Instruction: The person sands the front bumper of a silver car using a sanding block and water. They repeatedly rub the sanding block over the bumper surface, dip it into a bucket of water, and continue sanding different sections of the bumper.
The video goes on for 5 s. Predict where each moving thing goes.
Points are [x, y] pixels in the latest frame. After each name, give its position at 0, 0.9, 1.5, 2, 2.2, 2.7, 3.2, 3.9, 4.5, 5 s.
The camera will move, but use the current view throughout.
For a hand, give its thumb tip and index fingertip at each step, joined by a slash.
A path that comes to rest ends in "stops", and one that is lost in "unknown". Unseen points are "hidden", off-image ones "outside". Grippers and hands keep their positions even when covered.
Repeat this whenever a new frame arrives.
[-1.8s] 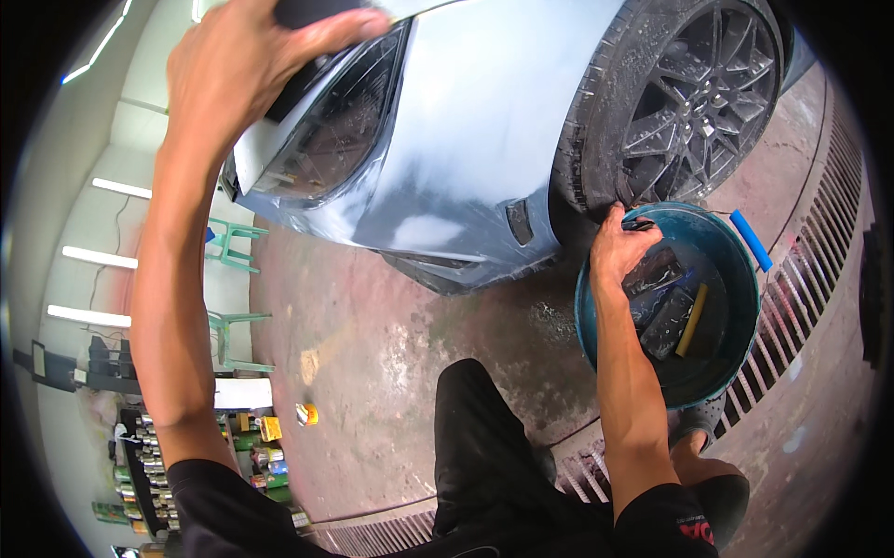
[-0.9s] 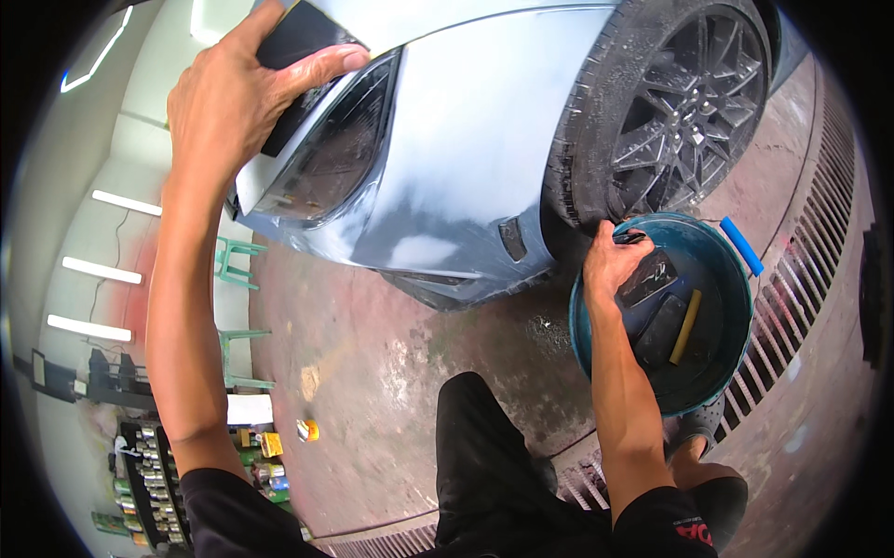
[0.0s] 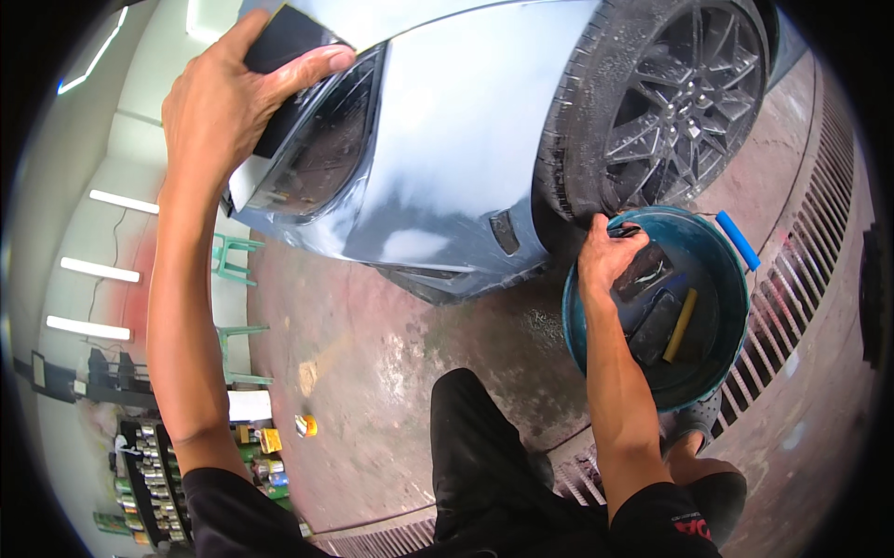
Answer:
black and yellow sanding block: [291, 63] [298, 54] [328, 34] [333, 30] [240, 114] [323, 57] [347, 31] [298, 48] [297, 55] [322, 40]
left hand: [360, 52]/[292, 19] [350, 57]/[283, 32] [364, 53]/[330, 23] [357, 45]/[329, 10] [288, 95]/[267, 66] [341, 64]/[308, 38] [366, 46]/[314, 21] [348, 48]/[298, 11] [362, 47]/[303, 19] [375, 34]/[307, 1]

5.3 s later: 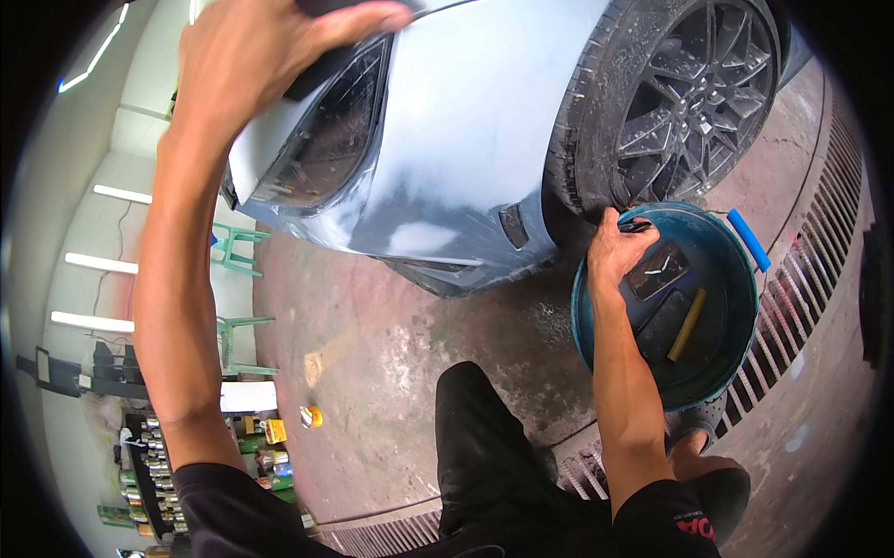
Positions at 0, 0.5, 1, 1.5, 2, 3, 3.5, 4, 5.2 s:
black and yellow sanding block: [328, 31] [306, 38] [337, 28] [297, 46] [284, 62] [302, 34] [643, 258] hidden [614, 273]
small folded black sandpaper: [634, 226] [632, 225] [633, 226] [629, 225] [633, 226] [629, 226] [690, 234] hidden [677, 274]
left hand: [380, 30]/[306, 12] [360, 54]/[290, 26] [378, 36]/[313, 5] [363, 42]/[300, 13] [341, 56]/[282, 31] [363, 42]/[297, 14] [636, 256]/[620, 245] [624, 295]/[625, 276] [615, 267]/[616, 256]
right hand: [610, 209]/[633, 220] [610, 208]/[633, 221] [611, 208]/[633, 221] [610, 209]/[632, 221] [609, 209]/[631, 221] [608, 208]/[632, 221] [688, 219]/[674, 217] [660, 259]/[662, 259] [690, 268]/[691, 258]

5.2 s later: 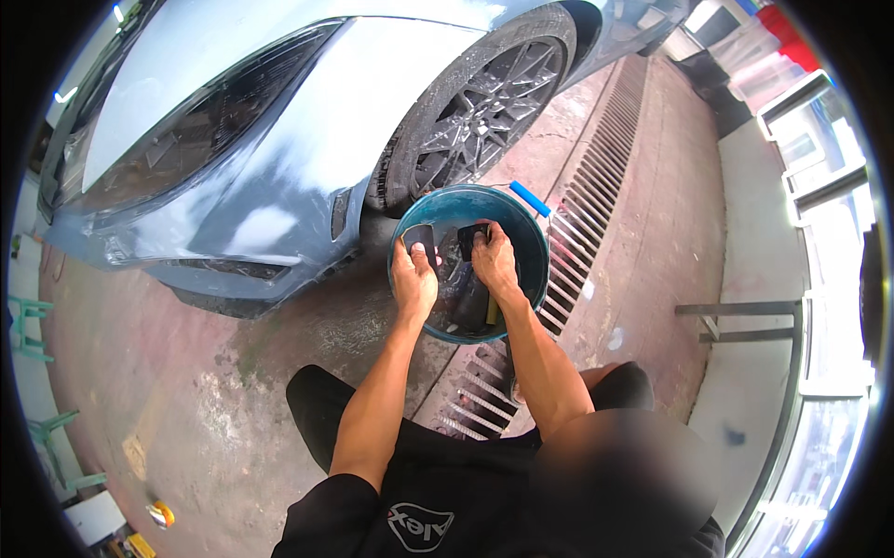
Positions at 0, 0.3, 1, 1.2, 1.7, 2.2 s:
black and yellow sanding block: [420, 247] [428, 242] [410, 249] [401, 251] [423, 84] [426, 71]
small folded black sandpaper: [472, 239] [492, 244] [450, 211] [465, 222] [471, 220] [470, 216]
left hand: [422, 241]/[420, 233] [433, 235]/[418, 224] [423, 246]/[414, 236] [409, 242]/[396, 235] [386, 56]/[367, 70] [390, 38]/[381, 43]
right hand: [483, 231]/[481, 225] [489, 239]/[485, 235] [464, 227]/[447, 221] [482, 234]/[459, 231] [478, 225]/[457, 217] [473, 218]/[454, 210]

